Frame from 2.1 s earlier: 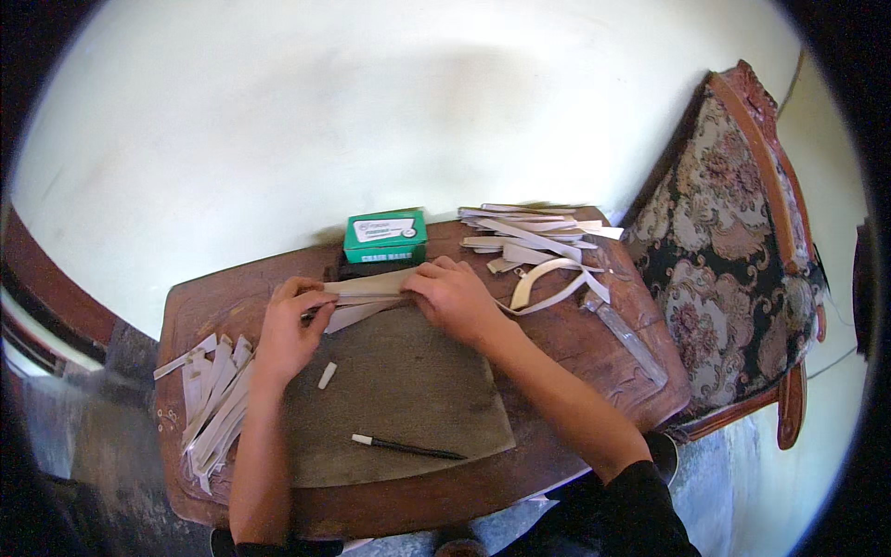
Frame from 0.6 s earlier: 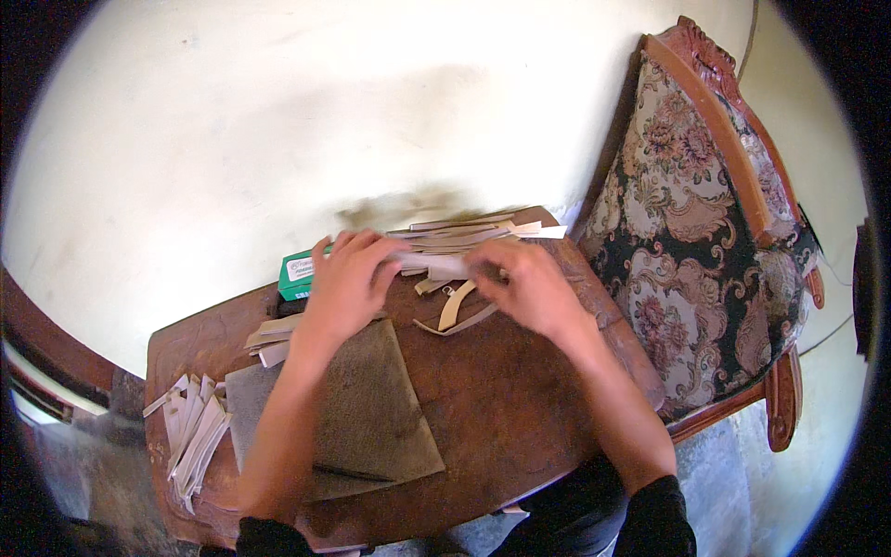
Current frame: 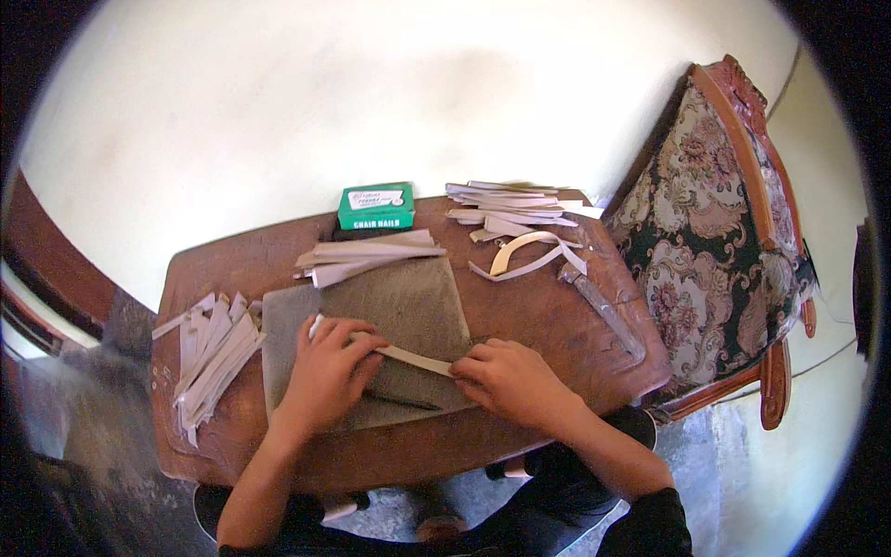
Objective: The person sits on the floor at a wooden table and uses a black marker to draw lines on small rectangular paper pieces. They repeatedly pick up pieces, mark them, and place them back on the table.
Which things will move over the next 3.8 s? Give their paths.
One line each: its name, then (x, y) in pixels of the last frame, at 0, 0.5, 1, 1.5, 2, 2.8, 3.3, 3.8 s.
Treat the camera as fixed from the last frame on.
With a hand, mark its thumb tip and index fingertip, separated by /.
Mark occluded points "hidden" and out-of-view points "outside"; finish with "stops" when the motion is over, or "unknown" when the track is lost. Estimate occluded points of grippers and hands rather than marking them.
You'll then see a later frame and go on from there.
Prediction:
tapered beige paper strip: (420, 362) (407, 353) (420, 362) (411, 356) (383, 354) stops
black marker with white end: (394, 400) (393, 397) (457, 334) (424, 327) (423, 331) (415, 339) (414, 339) (421, 334)
left hand: (374, 360)/(379, 345) (350, 361)/(362, 339) (349, 372)/(361, 352) (356, 382)/(366, 360) stops
right hand: (467, 385)/(461, 372) (428, 409)/(427, 392) (467, 367)/(467, 356) (388, 346)/(395, 331) (387, 352)/(396, 339) stops

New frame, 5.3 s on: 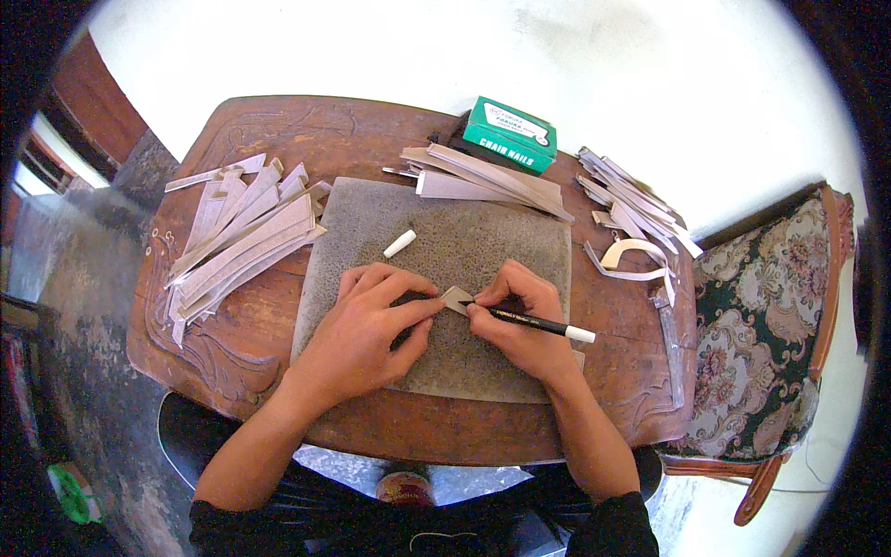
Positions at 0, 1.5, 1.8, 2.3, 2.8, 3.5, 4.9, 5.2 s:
tapered beige paper strip: (461, 304) (467, 305) (466, 305) (466, 305) (466, 305) (482, 312) (472, 307) (471, 312)
black marker with white end: (529, 320) (540, 321) (537, 321) (537, 322) (535, 322) (560, 338) (543, 334) (542, 338)
right hand: (471, 311)/(491, 307) (482, 316)/(502, 310) (479, 315)/(499, 311) (480, 315)/(500, 310) (480, 317)/(502, 309) (497, 324)/(519, 320) (486, 323)/(503, 319) (486, 326)/(504, 322)

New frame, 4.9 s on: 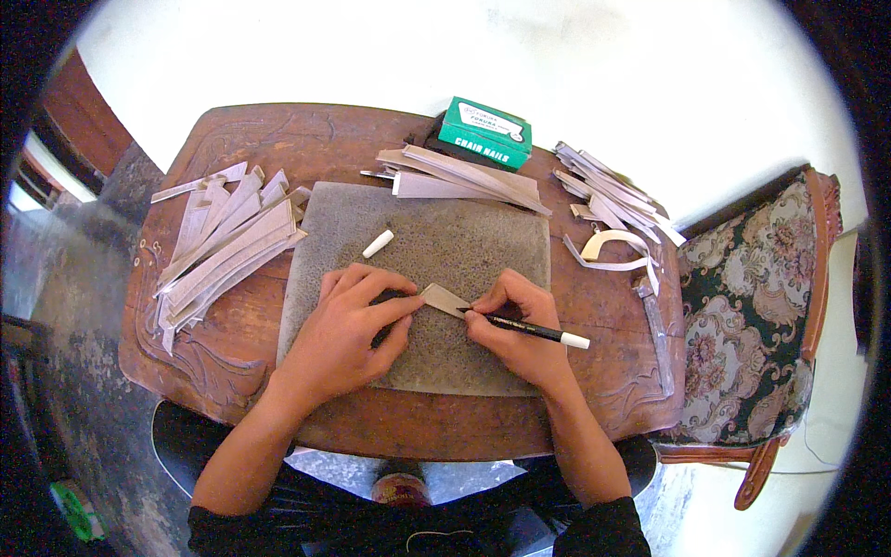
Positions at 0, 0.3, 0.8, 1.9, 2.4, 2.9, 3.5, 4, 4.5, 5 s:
tapered beige paper strip: (452, 304) (452, 308) (459, 307) (462, 309) (461, 309) (461, 308) (472, 314) stops
black marker with white end: (525, 327) (524, 332) (536, 327) (535, 328) (535, 327) (534, 326) (557, 344) (544, 341) stops
right hand: (467, 319)/(485, 314) (468, 322)/(485, 317) (476, 316)/(496, 313) (479, 322)/(498, 316) (481, 321)/(496, 317) (478, 321)/(498, 315) (497, 330)/(518, 325) (489, 328)/(510, 324) stops

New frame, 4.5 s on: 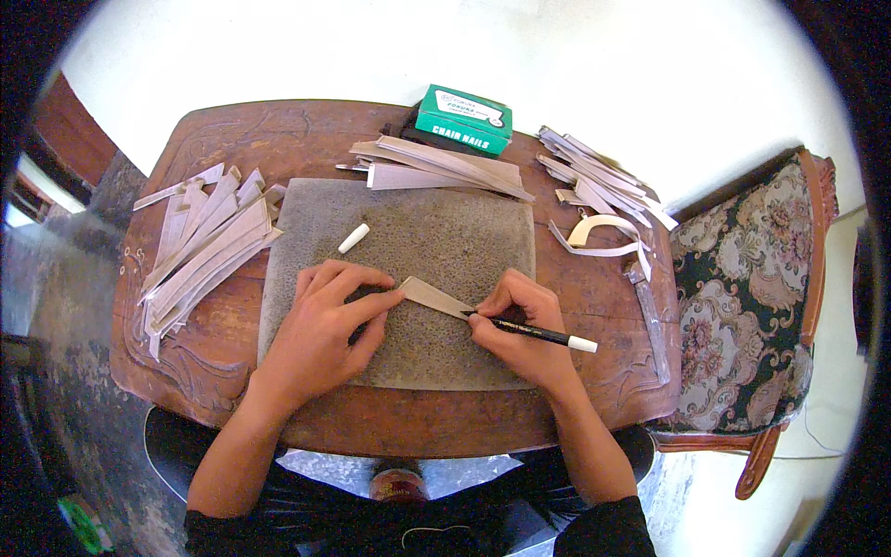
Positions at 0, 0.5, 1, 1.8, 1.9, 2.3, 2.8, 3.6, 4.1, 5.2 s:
black marker with white end: (532, 331) (530, 331) (531, 331) (530, 352) (527, 355) (519, 377) (540, 362) (530, 358) stops
left hand: (376, 324)/(399, 298) (376, 322)/(400, 298) (376, 323)/(398, 297) (378, 320)/(397, 292) (379, 320)/(399, 290) (385, 336)/(416, 306) (391, 342)/(419, 314) (388, 339)/(407, 309) stops
right hand: (472, 319)/(492, 316) (471, 322)/(493, 315) (473, 319)/(493, 315) (495, 338)/(496, 312) (493, 343)/(494, 317) (480, 359)/(483, 337) (494, 322)/(472, 313) (470, 341)/(492, 338) stops

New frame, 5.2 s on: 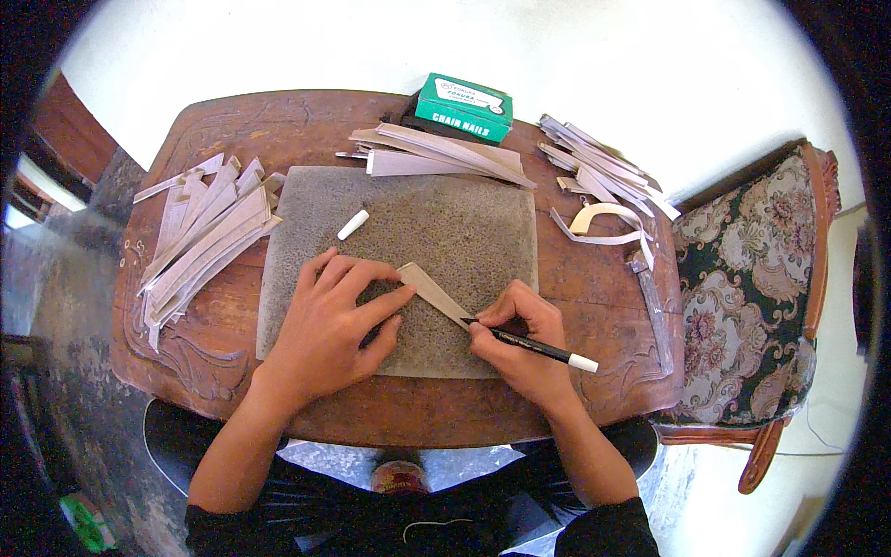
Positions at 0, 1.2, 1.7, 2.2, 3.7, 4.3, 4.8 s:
black marker with white end: (532, 344) (537, 344) (543, 353) (538, 353) (538, 353) (547, 363) (545, 362)
right hand: (471, 330)/(493, 326) (474, 328)/(495, 324) (483, 335)/(503, 331) (481, 336)/(501, 333) (481, 335)/(501, 332) (490, 349)/(509, 340) (490, 344)/(510, 340)

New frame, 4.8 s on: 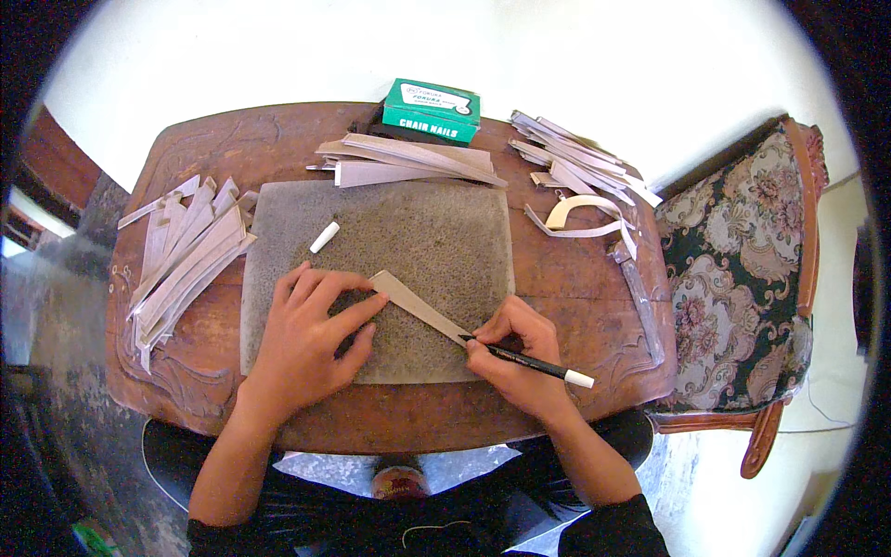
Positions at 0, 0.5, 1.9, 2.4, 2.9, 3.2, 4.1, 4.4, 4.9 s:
left hand: (361, 331)/(382, 299) (362, 333)/(381, 299) (417, 374)/(434, 333) stops

